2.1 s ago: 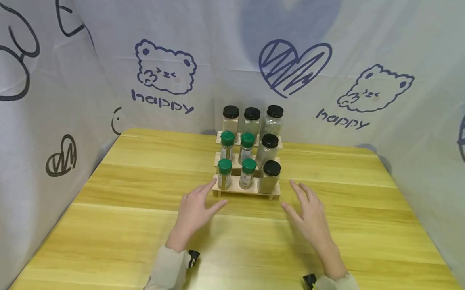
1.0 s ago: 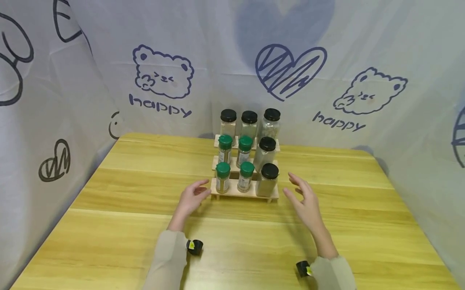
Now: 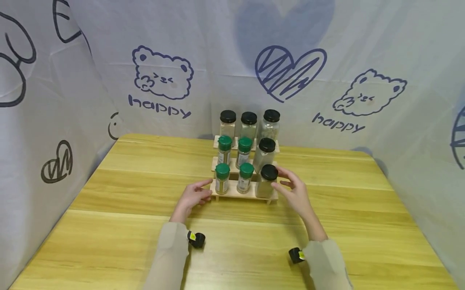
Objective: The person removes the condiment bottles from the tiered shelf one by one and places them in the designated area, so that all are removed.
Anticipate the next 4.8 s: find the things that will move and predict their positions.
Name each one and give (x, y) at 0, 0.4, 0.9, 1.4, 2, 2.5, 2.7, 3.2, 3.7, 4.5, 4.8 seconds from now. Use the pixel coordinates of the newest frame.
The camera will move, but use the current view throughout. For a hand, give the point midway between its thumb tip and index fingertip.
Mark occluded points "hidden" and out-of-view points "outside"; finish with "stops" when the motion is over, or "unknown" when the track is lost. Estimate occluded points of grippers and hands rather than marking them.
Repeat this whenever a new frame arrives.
black-lidded jar of brown spice: (267, 181) (267, 181) (268, 182) (280, 179) (295, 173) (293, 168) (290, 167) (286, 167) stops
right hand: (271, 174) (266, 174) (267, 174) (281, 170) (296, 163) (293, 159) (289, 158) (285, 159) (285, 160) (288, 159) (290, 160)

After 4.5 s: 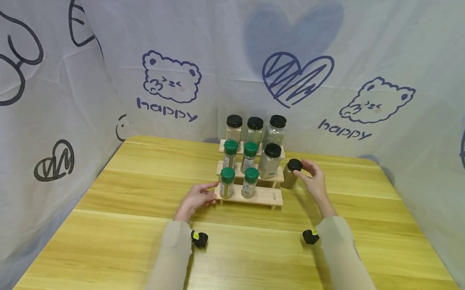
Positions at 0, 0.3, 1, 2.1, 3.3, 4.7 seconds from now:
green-capped spice bottle: (250, 183) (250, 183) (250, 183) (250, 183) (249, 183) (276, 188)
right hand: (293, 164) (295, 165) (295, 174) (264, 178) (250, 175) (278, 180)

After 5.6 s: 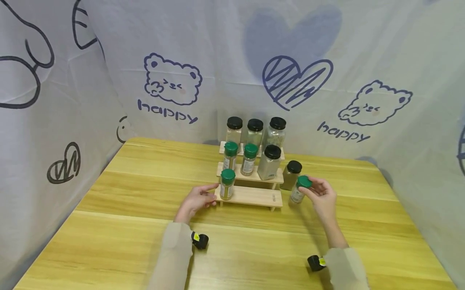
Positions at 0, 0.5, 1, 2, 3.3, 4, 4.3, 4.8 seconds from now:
green-capped spice bottle: (300, 190) (306, 187) (309, 182) (308, 179) stops
right hand: (300, 181) (304, 178) (307, 173) (306, 169) (308, 177) (279, 180) (268, 181) (250, 179)

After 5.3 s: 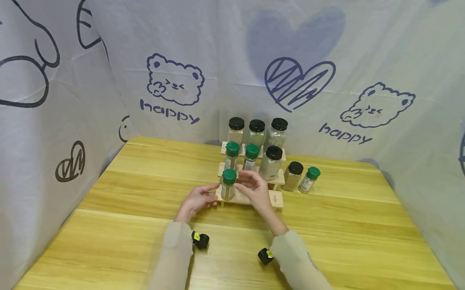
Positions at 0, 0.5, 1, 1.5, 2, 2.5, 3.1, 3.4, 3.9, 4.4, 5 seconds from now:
green-capped spice bottle: (228, 184) (228, 185) (230, 185) (244, 186) (260, 186) (281, 188) (303, 190) (311, 192) (322, 191) (327, 186) (324, 184)
right hand: (236, 177) (229, 177) (231, 177) (244, 176) (262, 176) (282, 178) (304, 181) (311, 184) (322, 182) (325, 176) (324, 174)

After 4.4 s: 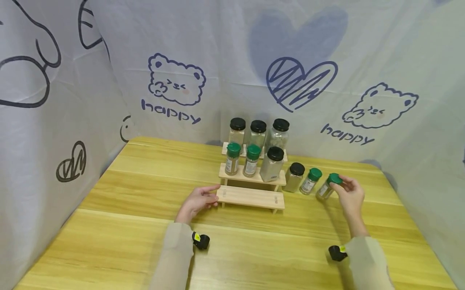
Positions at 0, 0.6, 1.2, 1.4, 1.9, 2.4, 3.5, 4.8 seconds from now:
right hand: (327, 177) (325, 175) (324, 175) (325, 175) (333, 176) (333, 178) (299, 168) (272, 156)

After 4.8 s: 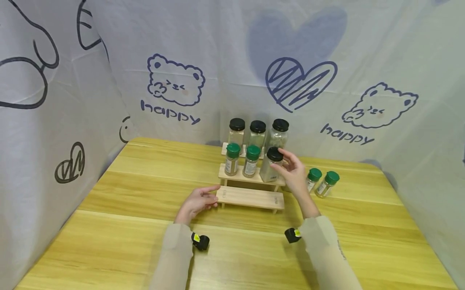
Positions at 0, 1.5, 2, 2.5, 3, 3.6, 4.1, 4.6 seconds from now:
black-lidded jar of pale seasoning: (272, 164) (275, 168) (287, 172) (296, 177) (301, 182) (297, 189) stops
right hand: (272, 156) (275, 161) (287, 165) (298, 171) (301, 176) (297, 182) (296, 184) (295, 185)

